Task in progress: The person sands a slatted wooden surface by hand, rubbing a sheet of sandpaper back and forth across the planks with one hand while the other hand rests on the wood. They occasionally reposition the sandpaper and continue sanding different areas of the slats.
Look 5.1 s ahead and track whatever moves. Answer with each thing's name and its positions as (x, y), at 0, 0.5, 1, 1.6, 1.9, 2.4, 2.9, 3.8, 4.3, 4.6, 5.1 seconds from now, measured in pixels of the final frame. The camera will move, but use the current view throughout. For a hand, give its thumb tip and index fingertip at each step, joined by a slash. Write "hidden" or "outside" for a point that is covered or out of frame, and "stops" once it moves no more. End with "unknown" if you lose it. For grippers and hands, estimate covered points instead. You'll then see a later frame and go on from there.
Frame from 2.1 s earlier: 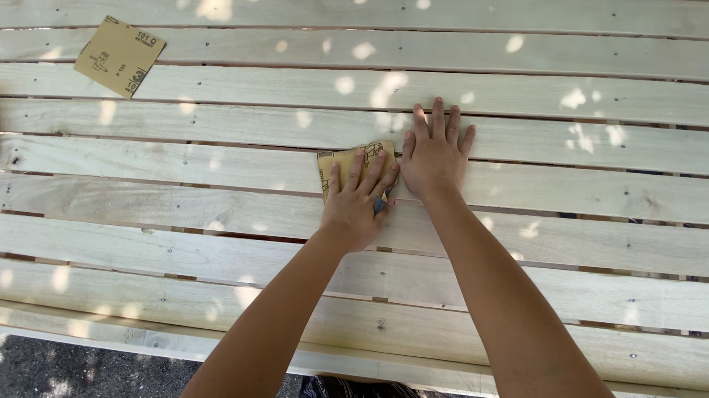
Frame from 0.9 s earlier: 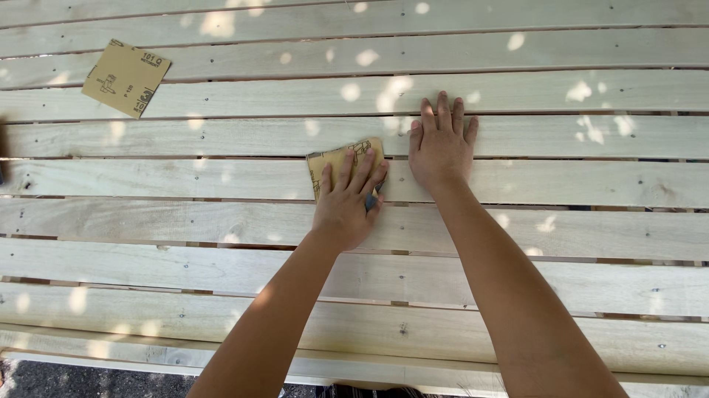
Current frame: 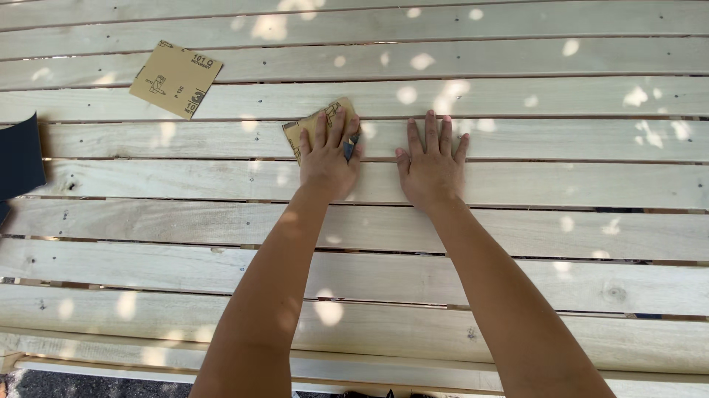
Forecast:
folded tan sandpaper sheet: (322, 134) (316, 190) (310, 193) (315, 187) (321, 125) (321, 173) (323, 184) (318, 134) (283, 189) (278, 119) (282, 131)
left hand: (359, 144)/(355, 113) (351, 211)/(353, 177) (348, 212)/(350, 175) (350, 209)/(344, 169) (357, 141)/(354, 107) (358, 192)/(359, 157) (359, 205)/(360, 166) (356, 150)/(353, 118) (317, 202)/(310, 167) (318, 130)/(304, 99) (321, 141)/(307, 109)
right hand: (401, 150)/(415, 120) (371, 155)/(385, 125) (373, 153)/(386, 123) (369, 147)/(381, 118) (369, 149)/(381, 120) (366, 150)/(378, 123) (365, 144)/(376, 123) (364, 147)/(376, 123) (347, 141)/(366, 112) (338, 130)/(351, 105) (340, 133)/(354, 106)

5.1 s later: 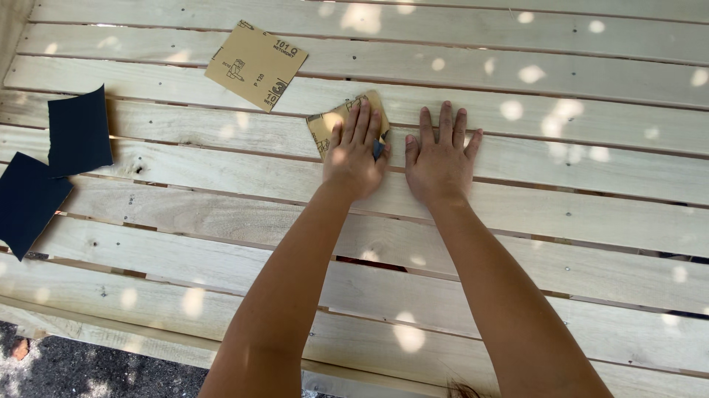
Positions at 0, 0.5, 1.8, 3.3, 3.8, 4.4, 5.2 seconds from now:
folded tan sandpaper sheet: (348, 128) (343, 187) (344, 176) (352, 98) (346, 136) (354, 147) (349, 105)
left hand: (389, 144)/(375, 107) (394, 210)/(396, 168) (386, 196)/(378, 156) (395, 110)/(388, 75) (393, 157)/(383, 116) (395, 167)/(388, 128) (395, 112)/(383, 76)

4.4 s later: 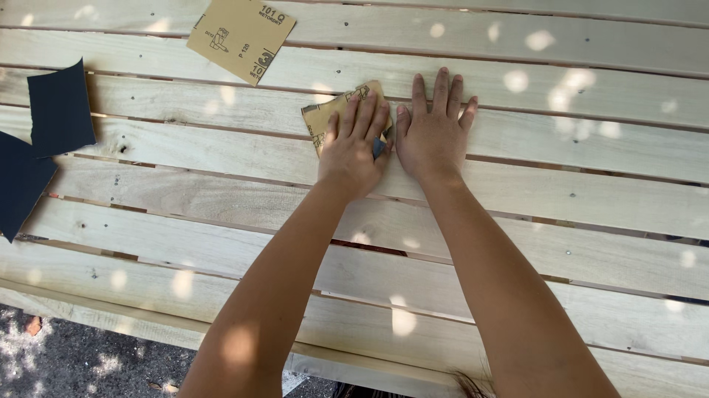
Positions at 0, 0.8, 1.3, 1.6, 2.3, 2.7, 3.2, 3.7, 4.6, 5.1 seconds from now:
folded tan sandpaper sheet: (348, 122) (343, 76) (336, 112) (337, 119) (341, 149) (343, 70) (343, 133) (335, 171) (343, 89) (348, 157)
left hand: (391, 143)/(385, 101) (392, 83)/(379, 43) (381, 124)/(368, 83) (382, 137)/(370, 95) (385, 163)/(376, 120) (395, 82)/(377, 41) (386, 152)/(372, 107) (379, 195)/(364, 146) (395, 100)/(374, 56) (394, 171)/(379, 126)

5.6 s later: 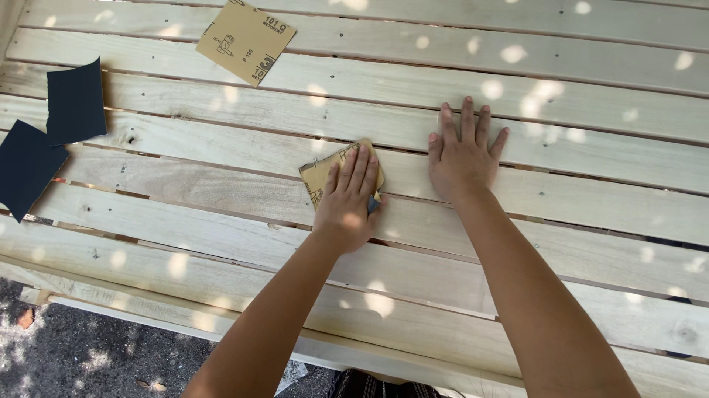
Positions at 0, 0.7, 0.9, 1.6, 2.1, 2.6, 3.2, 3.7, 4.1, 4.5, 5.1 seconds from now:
folded tan sandpaper sheet: (342, 179) (347, 182) (353, 129) (351, 137) (362, 181) (372, 162) (370, 139) (372, 97) (373, 176) (380, 131) (389, 100)
left hand: (384, 196)/(373, 152) (391, 195)/(378, 153) (398, 142)/(385, 101) (393, 151)/(386, 112) (404, 201)/(400, 161) (417, 181)/(404, 140) (415, 162)/(409, 120) (418, 112)/(406, 73) (414, 199)/(411, 157) (424, 151)/(416, 111) (436, 121)/(427, 82)
right hand: (434, 135)/(445, 104) (434, 128)/(450, 100) (433, 130)/(450, 102) (430, 128)/(446, 100) (429, 125)/(444, 97) (428, 127)/(440, 101) (426, 128)/(440, 101) (429, 122)/(441, 98) (426, 122)/(438, 100) (435, 129)/(445, 102) (474, 133)/(489, 106)

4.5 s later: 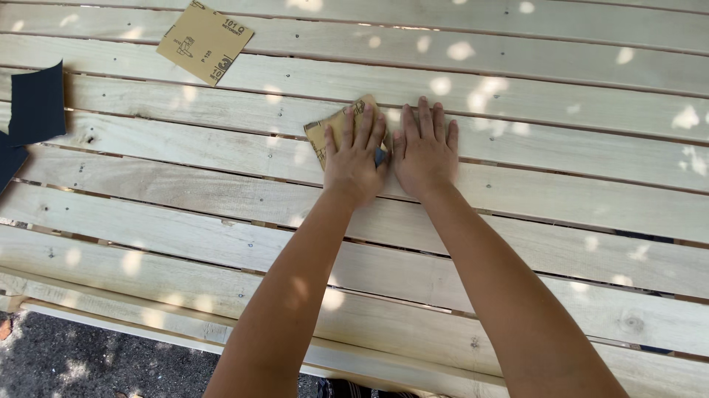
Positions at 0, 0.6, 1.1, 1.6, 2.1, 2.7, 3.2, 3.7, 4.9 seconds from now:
folded tan sandpaper sheet: (347, 133) (355, 103) (367, 109) (370, 178) (379, 157) (380, 147) (396, 100) (416, 149) (425, 168)
left hand: (390, 151)/(381, 113) (402, 122)/(392, 84) (409, 126)/(403, 91) (408, 199)/(408, 158) (418, 185)/(410, 140) (425, 168)/(420, 126) (442, 111)/(433, 76) (453, 176)/(456, 132) (461, 198)/(467, 156)
right hand: (400, 130)/(410, 104) (437, 132)/(452, 106) (432, 133)/(447, 106) (432, 128)/(444, 105) (431, 128)/(443, 106) (442, 139)/(450, 111) (475, 145)/(487, 119) (470, 141)/(485, 117) (479, 136)/(493, 112)

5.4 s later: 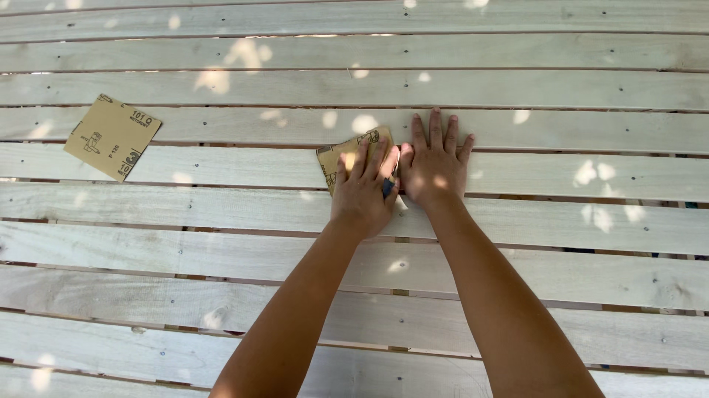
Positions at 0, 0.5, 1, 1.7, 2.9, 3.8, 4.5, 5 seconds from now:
folded tan sandpaper sheet: (357, 164) (367, 92) (366, 108) (368, 96) (359, 131) (358, 77) (355, 92) (356, 90)
left hand: (397, 185)/(394, 145) (412, 107)/(406, 73) (405, 122)/(398, 88) (410, 107)/(406, 74) (397, 149)/(396, 117) (401, 84)/(386, 50) (400, 99)/(383, 64) (398, 97)/(394, 69)

